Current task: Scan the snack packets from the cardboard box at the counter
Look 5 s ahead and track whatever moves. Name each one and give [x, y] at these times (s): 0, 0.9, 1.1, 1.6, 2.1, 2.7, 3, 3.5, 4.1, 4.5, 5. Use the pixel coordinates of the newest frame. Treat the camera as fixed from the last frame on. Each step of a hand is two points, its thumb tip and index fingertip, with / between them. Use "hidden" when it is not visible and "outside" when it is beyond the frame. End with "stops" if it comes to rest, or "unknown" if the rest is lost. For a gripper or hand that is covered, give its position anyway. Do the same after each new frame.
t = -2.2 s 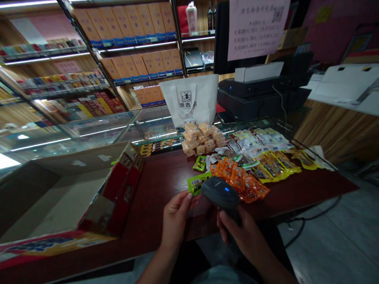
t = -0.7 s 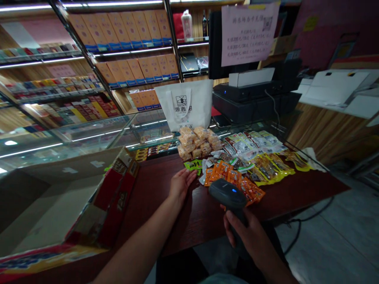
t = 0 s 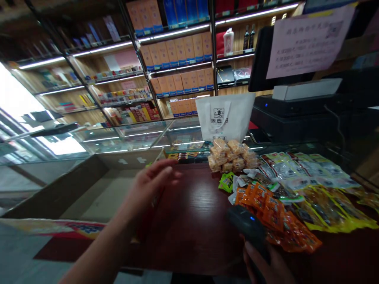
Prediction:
black handheld barcode scanner: [247, 225] hidden hidden [240, 223] [243, 226] [278, 227] [273, 230] [279, 230] [291, 228] [288, 229] [296, 230]
green sausage snack packet: hidden hidden hidden [145, 152] [175, 168] [216, 213] [235, 254] [238, 255] [235, 238] [240, 238] [246, 231]
left hand: [174, 170]/[176, 163] [155, 168]/[155, 166] [154, 169]/[155, 168] [144, 150]/[141, 157] [175, 168]/[172, 171] [219, 228]/[216, 224] [223, 251]/[234, 256] [240, 246]/[233, 221] [257, 260]/[248, 247] [257, 256]/[249, 242] [252, 247]/[253, 252]

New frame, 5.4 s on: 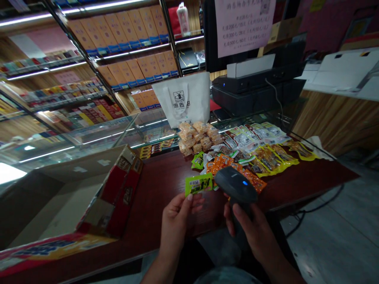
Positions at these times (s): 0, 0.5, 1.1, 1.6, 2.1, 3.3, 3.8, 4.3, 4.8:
black handheld barcode scanner: [236, 187] [218, 197] [223, 198] [225, 202] [222, 203] hidden hidden [209, 197] [226, 179]
green sausage snack packet: [199, 185] [196, 184] [193, 183] [192, 168] [198, 161] stops
green sausage snack packet: hidden hidden hidden hidden hidden hidden [112, 160] [139, 172] [199, 197]
left hand: [194, 195]/[197, 194] [195, 195]/[198, 195] [186, 187]/[186, 192] [189, 163]/[188, 164] [198, 152]/[195, 154] [116, 170]/[122, 166] [110, 163]/[111, 165] unknown
right hand: [231, 204]/[228, 215] [216, 213]/[216, 225] [222, 213]/[222, 228] [225, 217]/[223, 229] [222, 218]/[222, 231] unknown

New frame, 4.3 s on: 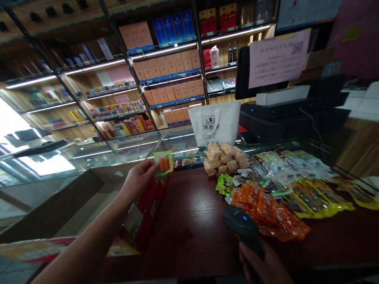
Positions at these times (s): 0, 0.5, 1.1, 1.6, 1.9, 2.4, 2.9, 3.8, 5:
black handheld barcode scanner: [240, 225] [265, 209] [282, 212] [281, 212] [286, 213] [251, 224] [251, 224] [280, 218] hidden
green sausage snack packet: [174, 183] [240, 224] [249, 242] [247, 225] [237, 213] [228, 206] [227, 205] [230, 207] [226, 207]
right hand: [239, 240]/[240, 252] [262, 222]/[252, 223] [260, 229]/[264, 228] [258, 227]/[265, 231] [270, 226]/[268, 233] [252, 243]/[248, 258] [251, 243]/[246, 255] [278, 229]/[270, 246] unknown

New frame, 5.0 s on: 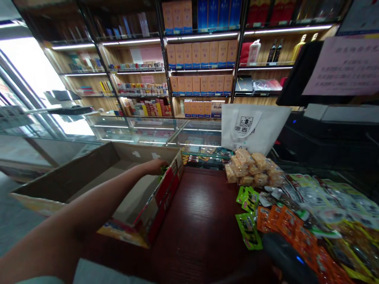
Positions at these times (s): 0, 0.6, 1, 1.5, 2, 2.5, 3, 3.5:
black handheld barcode scanner: hidden hidden hidden [333, 260] [350, 271] [338, 276] [311, 275] [310, 271]
green sausage snack packet: [164, 168] [161, 149] [184, 151] [263, 251] [266, 263] [231, 205] [232, 200] [233, 199]
left hand: [166, 176]/[170, 171] [163, 148]/[160, 153] [186, 155]/[180, 157] [270, 271]/[289, 274] [283, 276]/[273, 265] [247, 225]/[236, 217] [246, 219]/[236, 212] [245, 214]/[236, 207]

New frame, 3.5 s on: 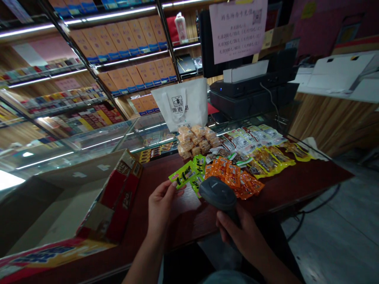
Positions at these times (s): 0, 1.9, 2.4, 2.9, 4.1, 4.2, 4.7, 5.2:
black handheld barcode scanner: [218, 195] hidden [182, 161] [187, 145] [189, 157] [188, 156] [184, 164] [181, 169]
green sausage snack packet: [183, 174] [197, 191] stops
green sausage snack packet: hidden [117, 184] [108, 172] [107, 143] [182, 179] [180, 178] [159, 167] [161, 167]
left hand: [178, 181]/[176, 180] [120, 181]/[122, 179] [106, 175]/[105, 178] [94, 147]/[97, 153] [175, 177]/[178, 176] [172, 176]/[176, 177] [151, 171]/[153, 169] [154, 170]/[156, 169]

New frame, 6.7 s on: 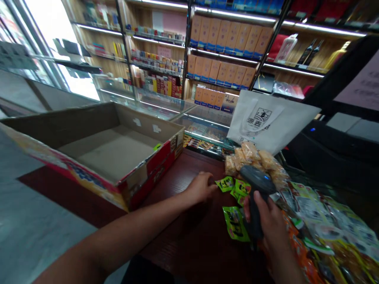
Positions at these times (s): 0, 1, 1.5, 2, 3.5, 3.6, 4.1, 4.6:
black handheld barcode scanner: [258, 183] [243, 183] [249, 184] [256, 185] [234, 184] [234, 183] [255, 178] [252, 178]
green sausage snack packet: hidden [152, 145] [176, 119] [211, 176] [207, 160] [207, 160] [214, 171] [222, 178]
left hand: [220, 191]/[218, 182] [157, 146]/[154, 147] [173, 115]/[169, 119] [202, 171]/[199, 173] [202, 162]/[196, 161] [202, 162]/[196, 160] [210, 171]/[202, 167] [214, 181]/[216, 177]
right hand: [253, 191]/[248, 200] [239, 192]/[235, 204] unknown

